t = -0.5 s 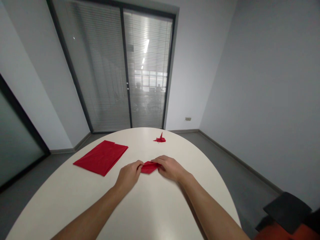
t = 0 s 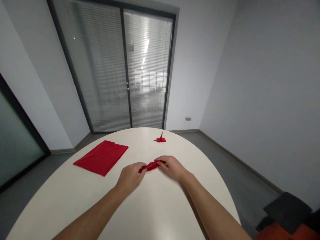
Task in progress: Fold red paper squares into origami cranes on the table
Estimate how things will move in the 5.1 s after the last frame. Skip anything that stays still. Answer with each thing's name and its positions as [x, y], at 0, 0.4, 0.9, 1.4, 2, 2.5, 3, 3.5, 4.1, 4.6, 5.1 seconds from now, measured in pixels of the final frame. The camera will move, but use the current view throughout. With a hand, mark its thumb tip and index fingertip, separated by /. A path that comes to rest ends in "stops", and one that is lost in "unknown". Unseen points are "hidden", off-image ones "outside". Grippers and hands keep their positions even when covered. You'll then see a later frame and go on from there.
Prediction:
partly folded red origami paper: [151, 166] [151, 167] [149, 169] [151, 165] [151, 162] [151, 162] [151, 162] [151, 162] [150, 160] [149, 161] [150, 163]
left hand: [145, 169]/[147, 167] [143, 164]/[146, 165] [142, 166]/[143, 164] [146, 170]/[151, 165] [145, 171]/[148, 170] [143, 170]/[147, 170] [143, 167]/[144, 171] [143, 170]/[149, 168] [144, 173]/[150, 173] [144, 173]/[152, 169] [142, 172]/[151, 163]
right hand: [159, 163]/[153, 163] [158, 159]/[156, 157] [156, 163]/[154, 160] [156, 165]/[151, 160] [156, 167]/[152, 166] [157, 164]/[154, 166] [157, 164]/[153, 163] [158, 164]/[155, 165] [154, 166]/[150, 167] [155, 165]/[153, 164] [150, 173]/[153, 164]

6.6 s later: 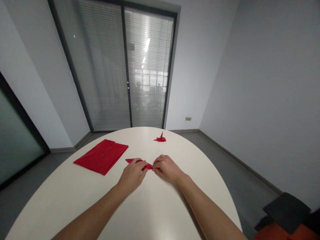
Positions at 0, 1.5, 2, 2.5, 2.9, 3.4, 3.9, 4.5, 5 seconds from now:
left hand: [146, 168]/[150, 166] [140, 163]/[143, 163] [144, 170]/[146, 161] [145, 172]/[145, 161] [142, 171]/[144, 160] [144, 171]/[146, 160] [142, 169]/[142, 158] [144, 169]/[147, 169] [144, 169]/[147, 170]
right hand: [154, 169]/[152, 171] [143, 180]/[143, 164] [145, 180]/[146, 161] [149, 172]/[156, 155] [147, 174]/[147, 161] [147, 175]/[147, 161] [151, 172]/[147, 162] [151, 169]/[149, 169] [150, 169]/[148, 168]

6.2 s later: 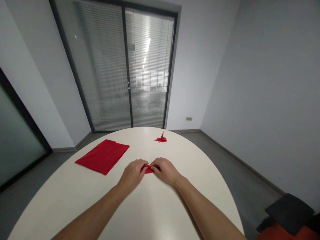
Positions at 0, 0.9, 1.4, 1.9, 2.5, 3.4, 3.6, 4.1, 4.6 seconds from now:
left hand: [145, 167]/[148, 167] [145, 165]/[146, 165] [144, 164]/[145, 161] [145, 164]/[148, 164] [145, 170]/[149, 168] [148, 176]/[152, 167] [148, 177]/[152, 166] [150, 179]/[151, 167] [150, 179]/[153, 167]
right hand: [152, 167]/[150, 169] [154, 164]/[151, 165] [151, 174]/[150, 166] [154, 169]/[151, 168] [154, 170]/[150, 170] [159, 167]/[157, 168] [164, 165]/[161, 166] [168, 163]/[164, 164] [168, 163]/[161, 163]

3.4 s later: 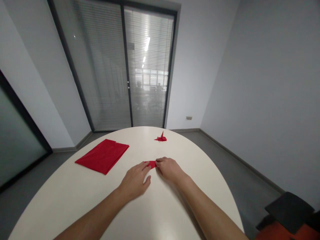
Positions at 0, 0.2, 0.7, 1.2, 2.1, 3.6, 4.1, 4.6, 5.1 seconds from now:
left hand: [148, 176]/[153, 166] [149, 177]/[152, 166] [150, 178]/[151, 166] [150, 179]/[153, 166] [150, 178]/[155, 165] [145, 171]/[150, 167] [145, 171]/[151, 167] [147, 168]/[150, 167] [145, 166]/[148, 162]
right hand: [159, 166]/[157, 168] [164, 164]/[161, 166] [168, 163]/[164, 163] [168, 163]/[161, 163] [151, 173]/[151, 160] [160, 169]/[154, 170] [157, 168]/[153, 168] [157, 166]/[154, 168] [154, 164]/[155, 168]

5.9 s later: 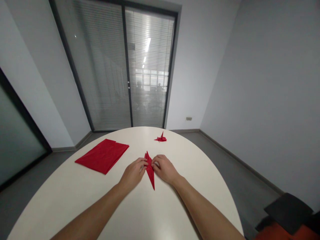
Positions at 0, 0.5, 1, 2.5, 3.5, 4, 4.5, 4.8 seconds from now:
partly folded red origami paper: [150, 169] [149, 167] [148, 161] [150, 169] [150, 164] [150, 163] [146, 157] [148, 157]
left hand: [145, 167]/[150, 165] [144, 168]/[150, 164] [142, 162]/[146, 161] [146, 162]/[145, 161] [146, 161]/[146, 160] [145, 161]/[145, 161] [141, 158]/[140, 158] [144, 160]/[145, 159]
right hand: [154, 165]/[152, 166] [152, 164]/[151, 166] [153, 164]/[149, 160] [151, 163]/[149, 155] [151, 165]/[150, 162] [156, 161]/[154, 158] [157, 155]/[159, 157] [147, 161]/[148, 163]

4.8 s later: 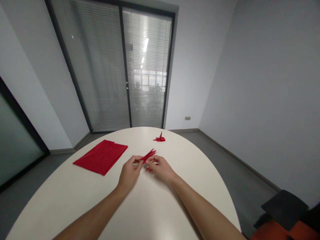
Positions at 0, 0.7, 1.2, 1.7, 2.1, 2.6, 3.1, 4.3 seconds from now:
left hand: [143, 160]/[143, 159] [147, 165]/[147, 161] [145, 162]/[145, 161] [146, 161]/[145, 161] [145, 161]/[143, 161] [147, 165]/[144, 162] [148, 166]/[149, 164] [147, 163]/[144, 160]
right hand: [146, 161]/[147, 163] [147, 162]/[147, 161] [149, 160]/[147, 161] [148, 164]/[149, 163] [148, 163]/[148, 161] [150, 159]/[149, 155] [151, 158]/[151, 155] [150, 165]/[153, 155]

